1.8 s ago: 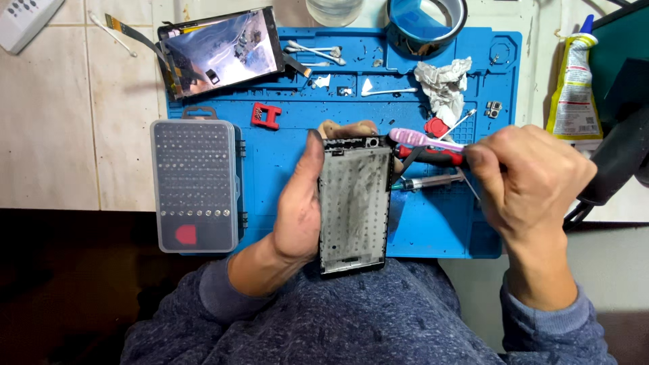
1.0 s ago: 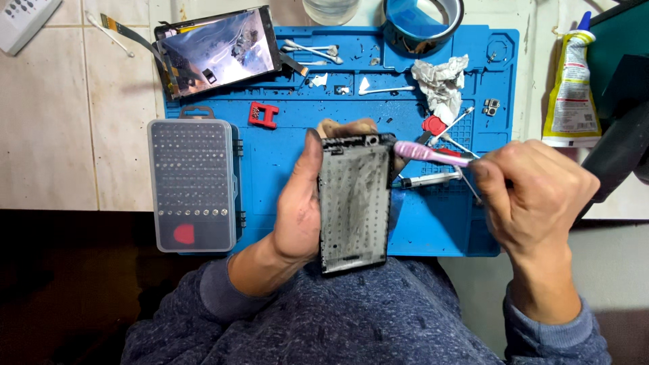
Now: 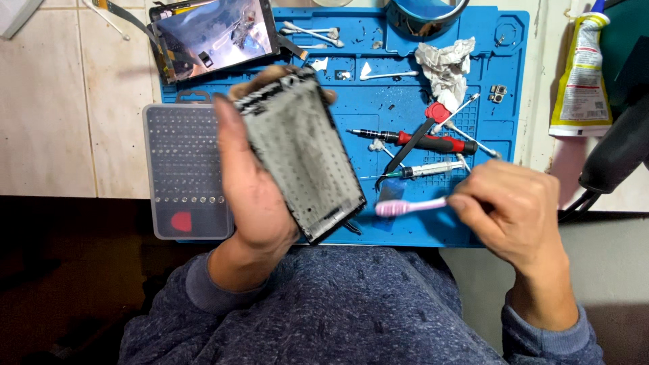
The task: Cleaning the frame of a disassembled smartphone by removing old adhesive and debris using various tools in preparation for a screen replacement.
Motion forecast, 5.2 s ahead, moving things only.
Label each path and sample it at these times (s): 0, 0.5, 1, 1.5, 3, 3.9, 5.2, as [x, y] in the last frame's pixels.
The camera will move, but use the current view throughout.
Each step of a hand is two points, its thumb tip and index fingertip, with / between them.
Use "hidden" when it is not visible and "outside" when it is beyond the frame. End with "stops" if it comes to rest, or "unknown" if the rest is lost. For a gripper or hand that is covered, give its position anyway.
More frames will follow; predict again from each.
smartphone frame: [301, 155] [287, 144] [314, 148] [289, 140] [369, 198] [371, 204] [368, 208]
pink and white toothbrush: [442, 203] [394, 132] [323, 136] stops
metal tweezers: [352, 227] [352, 227] [352, 227] hidden [523, 135] [418, 151] [416, 156]
left hand: [217, 108]/[276, 82] [194, 100]/[261, 63] [253, 100]/[292, 78] [218, 103]/[260, 65] [327, 128]/[375, 126] [343, 135]/[387, 130] [341, 141]/[388, 133]
right hand: [450, 194]/[461, 206] [398, 147]/[410, 130] [467, 132]/[477, 123] [321, 225]/[359, 210] [521, 134]/[554, 130] [416, 160]/[409, 151] [411, 162]/[405, 149]

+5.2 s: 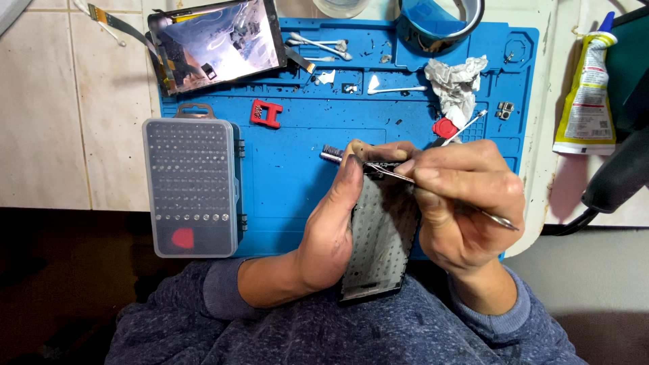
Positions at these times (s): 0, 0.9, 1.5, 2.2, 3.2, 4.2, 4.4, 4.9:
smartphone frame: [380, 233] [387, 236] [382, 229] [383, 232] [380, 221] [371, 174] stops
metal tweezers: [441, 196] [467, 195] [419, 166] [401, 168] [370, 270] [374, 252] [383, 236] [373, 248]
left hand: [352, 162]/[402, 157] [351, 157]/[408, 159] [349, 143]/[398, 153] [355, 153]/[399, 159] [342, 141]/[391, 150] [316, 99]/[369, 104] [324, 100]/[374, 106] [321, 100]/[373, 105]
right hand: [426, 187]/[420, 175] [456, 185]/[449, 174] [421, 165]/[430, 156] [403, 170]/[411, 167] [375, 270]/[393, 261] [377, 257]/[383, 245] [389, 242]/[395, 231] [376, 253]/[384, 242]

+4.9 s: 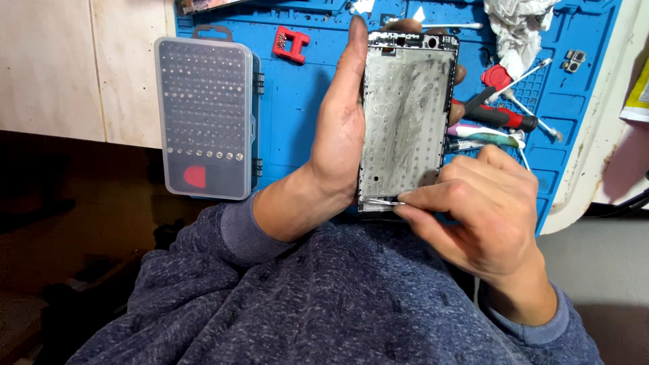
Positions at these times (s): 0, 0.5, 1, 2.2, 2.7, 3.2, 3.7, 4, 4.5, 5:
smartphone frame: [407, 123] [412, 128] [412, 127] [419, 151] [406, 140] [401, 128] [351, 101] [364, 105] [388, 123] [414, 124]
metal tweezers: [396, 203] [401, 195] [398, 195] [421, 143] [505, 130] [463, 208] [485, 154] [461, 144] stops
crumpled white tissue: [518, 30] [518, 30] [518, 30] [518, 30] [518, 30] [518, 30] [518, 30] [518, 30] [514, 22] [529, 53]
left hand: [354, 25]/[417, 33] [365, 30]/[427, 39] [361, 29]/[427, 37] [386, 53]/[450, 64] [358, 46]/[427, 44] [345, 28]/[415, 32] [263, 28]/[343, 4] [283, 25]/[357, 14] [331, 43]/[385, 36] [359, 34]/[413, 32]
right hand: [398, 208]/[408, 198] [401, 198]/[412, 194] [401, 193]/[413, 196] [427, 148]/[446, 139] [488, 134]/[495, 107] [459, 210]/[465, 207] [478, 162]/[482, 148] [479, 142]/[487, 128] [506, 54]/[550, 44] [513, 101]/[551, 107]

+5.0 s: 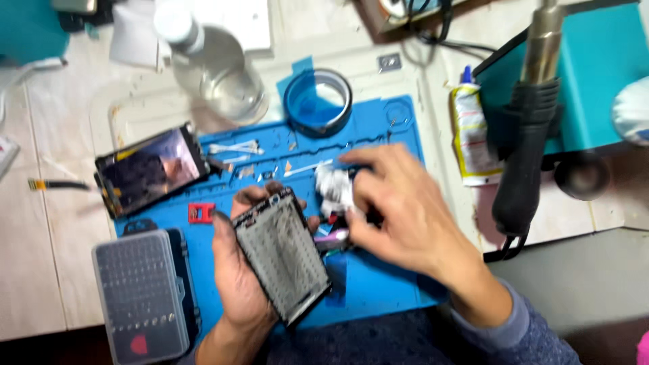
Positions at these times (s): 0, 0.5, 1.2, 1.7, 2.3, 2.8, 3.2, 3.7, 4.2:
smartphone frame: [282, 255] [240, 268] [230, 279] [253, 240] [256, 235] [263, 240] [266, 237] [283, 245] [287, 261]
crumpled white tissue: [335, 190] [348, 200] [324, 292] [317, 298] [265, 331] [247, 322] [265, 320] [260, 280] [258, 247]
left hand: [218, 216]/[259, 197] [137, 225]/[198, 199] [106, 224]/[175, 218] [176, 217]/[268, 181] [188, 203]/[262, 183] [204, 203]/[266, 191] [202, 204]/[249, 162] [235, 213]/[283, 171] [243, 217]/[298, 186]
right hand: [350, 213]/[373, 211] [351, 217]/[358, 174] [327, 280]/[328, 244] [319, 268]/[321, 258] [279, 323]/[281, 316] [257, 320]/[260, 319] [288, 316]/[271, 275] [271, 269]/[287, 261] [265, 229]/[280, 225]

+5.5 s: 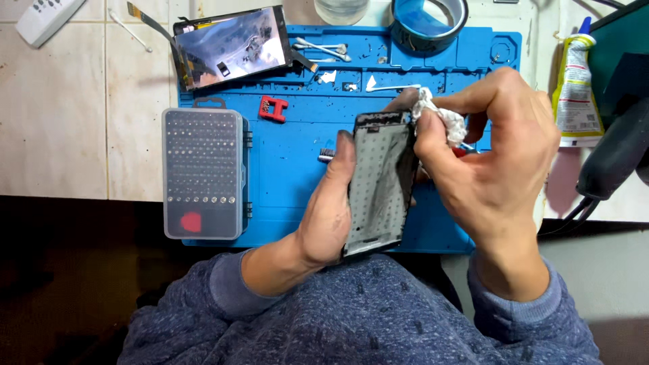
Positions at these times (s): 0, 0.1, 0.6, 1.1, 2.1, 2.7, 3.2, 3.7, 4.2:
smartphone frame: [379, 185] [383, 190] [378, 180] [373, 164] [366, 139] [350, 141] [400, 106] [407, 107] [353, 123]
crumpled white tissue: [439, 118] [425, 125] [442, 135] [424, 172] [376, 224] [412, 238] [444, 213] [441, 217] [420, 226]
left hand: [342, 137]/[417, 134] [349, 148]/[416, 175] [334, 132]/[400, 110] [325, 116]/[395, 79] [306, 86]/[373, 45] [292, 86]/[358, 45] [305, 88]/[348, 44] [337, 107]/[338, 117] [284, 90]/[383, 75]
right hand: [428, 110]/[445, 116] [410, 121]/[434, 125] [427, 130]/[449, 128] [408, 159]/[432, 162] [358, 228]/[365, 219] [366, 249]/[392, 209] [419, 201]/[433, 187] [452, 180]/[446, 177] [410, 198]/[418, 198]

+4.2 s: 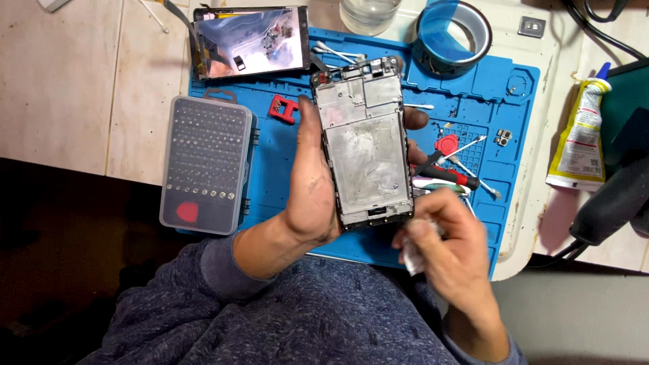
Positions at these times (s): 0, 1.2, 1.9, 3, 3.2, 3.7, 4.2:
smartphone frame: [365, 144] [379, 169] [386, 173] [365, 148] [380, 162] [361, 146] [356, 144]
crumpled white tissue: [415, 251] [490, 173] [429, 136] [406, 222] [441, 167] [412, 215] [373, 231]
left hand: [301, 100]/[403, 101] [340, 120]/[420, 133] [358, 129]/[416, 135] [314, 113]/[401, 110] [330, 124]/[387, 120] [309, 106]/[393, 105] [303, 108]/[384, 98]
right hand: [410, 223]/[417, 223] [535, 154]/[468, 165] [425, 148]/[457, 125] [401, 239]/[407, 226] [436, 176]/[451, 160] [409, 237]/[411, 210] [373, 247]/[373, 229]

